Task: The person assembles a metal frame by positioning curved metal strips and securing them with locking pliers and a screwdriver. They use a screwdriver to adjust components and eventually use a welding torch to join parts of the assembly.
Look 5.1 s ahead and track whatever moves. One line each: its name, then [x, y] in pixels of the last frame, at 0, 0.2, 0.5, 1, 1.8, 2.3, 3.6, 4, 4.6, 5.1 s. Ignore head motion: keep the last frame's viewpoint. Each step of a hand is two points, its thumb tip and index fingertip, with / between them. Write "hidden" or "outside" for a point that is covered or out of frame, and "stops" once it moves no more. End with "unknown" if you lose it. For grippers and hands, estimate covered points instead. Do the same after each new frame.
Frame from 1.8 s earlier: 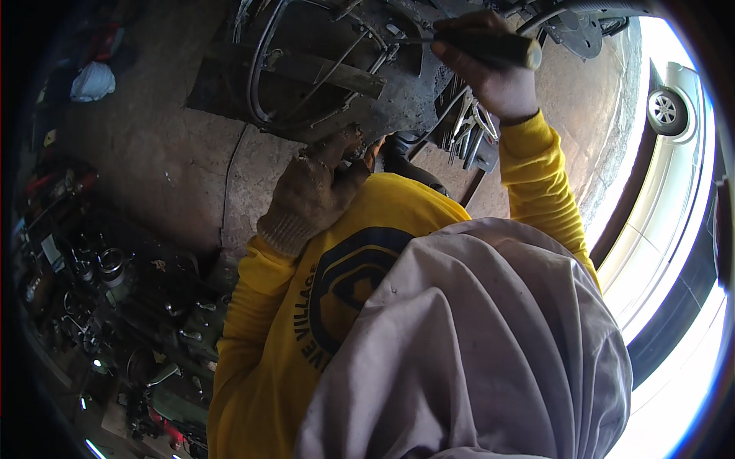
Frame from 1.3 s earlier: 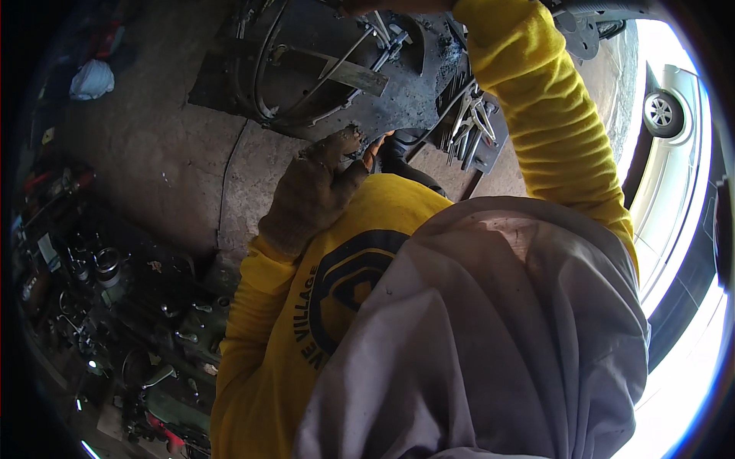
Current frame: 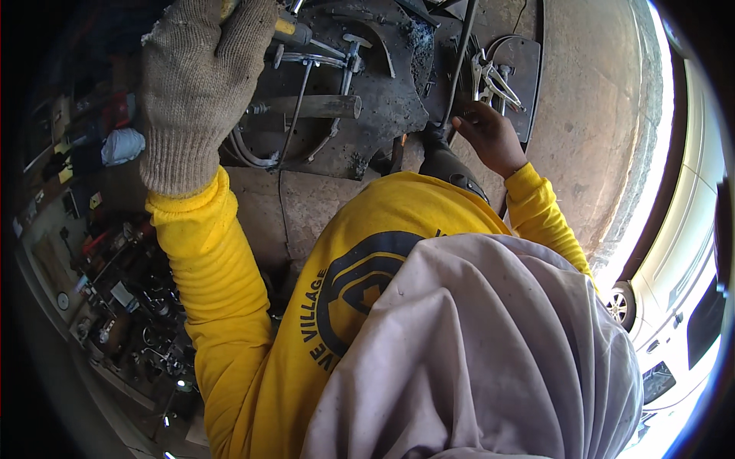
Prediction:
black and yellow screwdriver: [294, 33] [299, 23] [310, 9] [308, 11] [313, 12] [319, 5] [273, 7] [292, 10] [331, 19] [316, 15]
left hand: [260, 8]/outside [246, 4]/outside outside outside outside outside outside outside outside outside
right hand: [454, 122]/[458, 107] [450, 120]/[455, 108] [452, 119]/[455, 110] [443, 119]/[448, 111] [451, 122]/[459, 115] [457, 123]/[465, 114] [465, 127]/[469, 119] [463, 122]/[468, 115] stops

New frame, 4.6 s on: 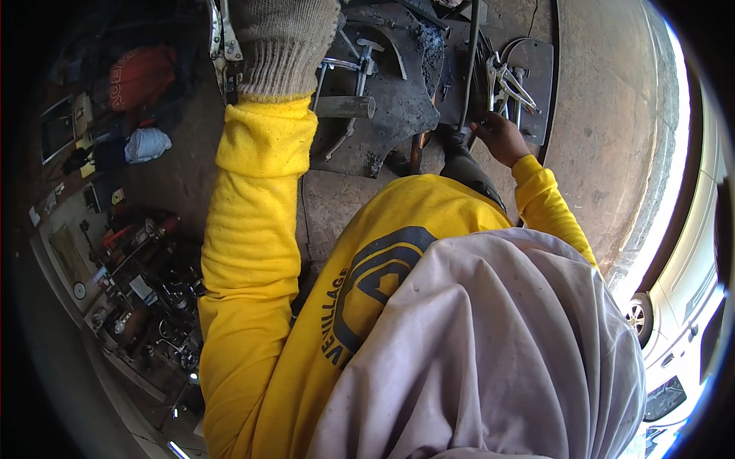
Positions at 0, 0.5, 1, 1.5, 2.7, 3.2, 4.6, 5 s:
black and yellow screwdriver: [340, 25] [326, 22] [313, 24] hidden [270, 111] [273, 130] outside outside
left hand: outside outside outside outside [203, 134]/[176, 124] [190, 164]/[155, 149] [423, 152]/[424, 127] [421, 165]/[424, 141]
right hand: [471, 125]/[479, 119] [475, 124]/[481, 116] [480, 126]/[485, 120] [471, 124]/[477, 117] [482, 125]/[488, 120] [476, 122]/[483, 108] outside outside

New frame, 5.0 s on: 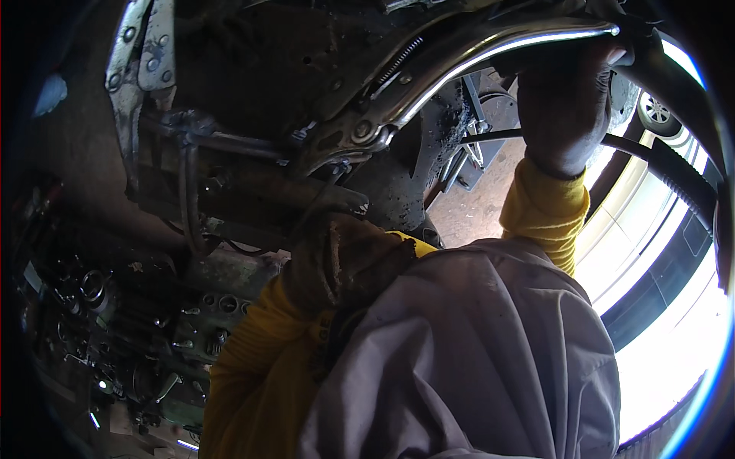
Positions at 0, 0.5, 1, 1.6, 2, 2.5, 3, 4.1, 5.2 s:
black and yellow screwdriver: [508, 63] [502, 63] [533, 88] [535, 74] [533, 50] [533, 56] [531, 54] [550, 201] [277, 265]
left hand: [387, 260]/[400, 243] [385, 264]/[408, 250] [396, 255]/[406, 245] [398, 254]/[413, 239] [399, 257]/[414, 238] [392, 255]/[409, 238] [397, 254]/[412, 232] [404, 248]/[415, 228] [282, 297]/[278, 247]
right hand: [600, 62]/[567, 15] [587, 54]/[611, 29] [670, 154]/[610, 41] [578, 35]/[580, 8] [657, 68]/[627, 30] [659, 61]/[591, 24] [635, 48]/[598, 12] [613, 273]/[608, 218] [324, 317]/[333, 284]

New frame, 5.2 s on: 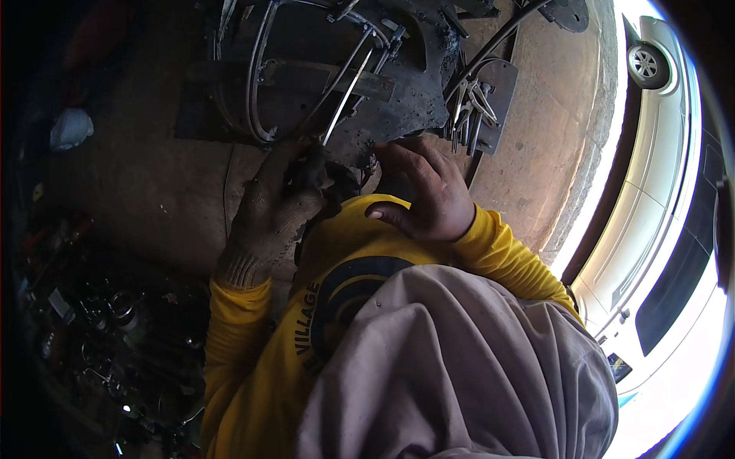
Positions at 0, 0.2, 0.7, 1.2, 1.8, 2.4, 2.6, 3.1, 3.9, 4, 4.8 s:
black and yellow screwdriver: [317, 155] [312, 153] [316, 146] [315, 147] [318, 147] [320, 144] [316, 142] [300, 131] [303, 130] [310, 128] [299, 127]
left hand: [321, 188]/[318, 144] [306, 187]/[310, 140] [319, 178]/[312, 129] [322, 176]/[311, 132] [317, 174]/[315, 128] [331, 168]/[318, 137] [321, 160]/[315, 131] [300, 154]/[303, 121] [305, 139]/[293, 114] stops
right hand: [368, 219]/[374, 146] [376, 206]/[384, 143] [389, 193]/[399, 141] [392, 188]/[402, 139] [450, 36]/[460, 17] [436, 10]/[439, 6] [437, 13]/[440, 7] [439, 17]/[442, 12] [449, 27]/[443, 16] [445, 27]/[440, 18] [439, 26]/[438, 19]

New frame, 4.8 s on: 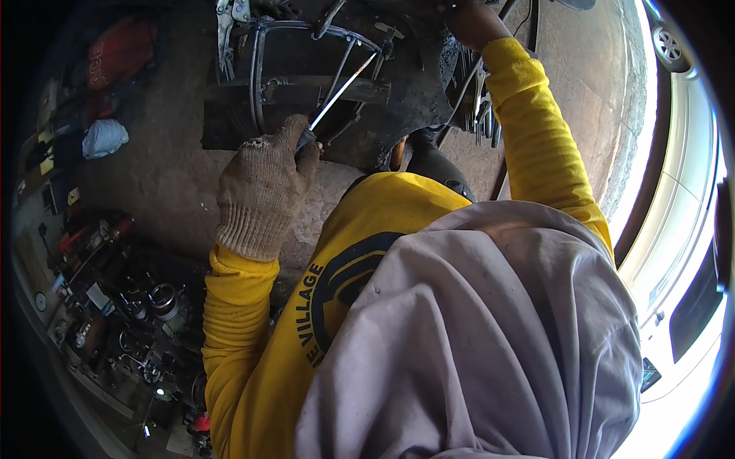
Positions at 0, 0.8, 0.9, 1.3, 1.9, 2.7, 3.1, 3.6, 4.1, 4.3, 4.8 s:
black and yellow screwdriver: [307, 137] [305, 118] [303, 119] [310, 118] [306, 117] [287, 109] [283, 108] [284, 108] [289, 108] stops
left hand: [313, 147]/[301, 122] [309, 129]/[294, 105] [309, 131]/[293, 102] [304, 158]/[303, 94] [288, 154]/[289, 112] [255, 143]/[261, 133] [259, 145]/[262, 133] [270, 139]/[266, 105] [280, 133]/[273, 95] [283, 132]/[275, 95] [291, 131]/[279, 97]
right hand: [445, 19]/[444, 11] [411, 103]/[403, 101] [354, 128]/[347, 162] [316, 93]/[314, 122] [414, 74]/[387, 94] [500, 74]/[476, 72] [468, 93]/[454, 92] [457, 114]/[445, 115] [442, 118]/[436, 119] [437, 122]/[432, 123] [428, 131]/[427, 131]

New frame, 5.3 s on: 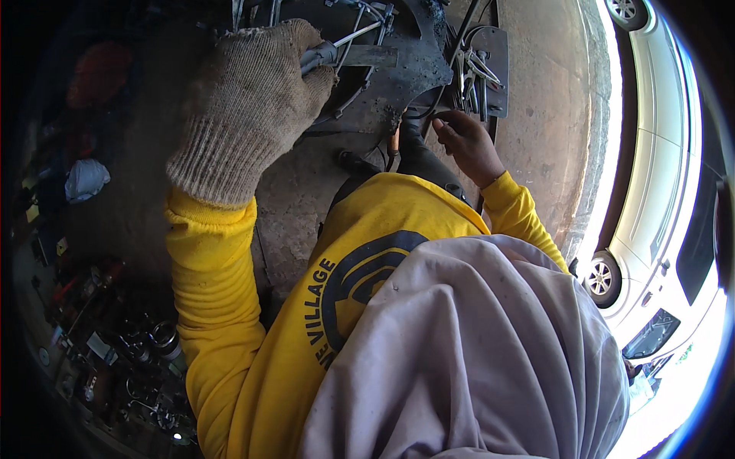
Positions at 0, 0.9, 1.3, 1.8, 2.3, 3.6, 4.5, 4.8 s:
black and yellow screwdriver: [324, 54] [306, 63] [314, 55] [326, 50] [323, 54] [314, 62] [323, 60] [317, 54]
left hand: [324, 73]/[311, 46] [288, 100]/[290, 89] [291, 89]/[296, 81] [306, 77]/[306, 61] [323, 71]/[311, 46] [317, 84]/[306, 62] [325, 78]/[307, 66] [309, 66]/[299, 57]
right hand: [433, 124]/[433, 125] [450, 103]/[446, 103] [446, 117]/[443, 115] [449, 178]/[453, 177] [447, 185]/[452, 187] outside unknown

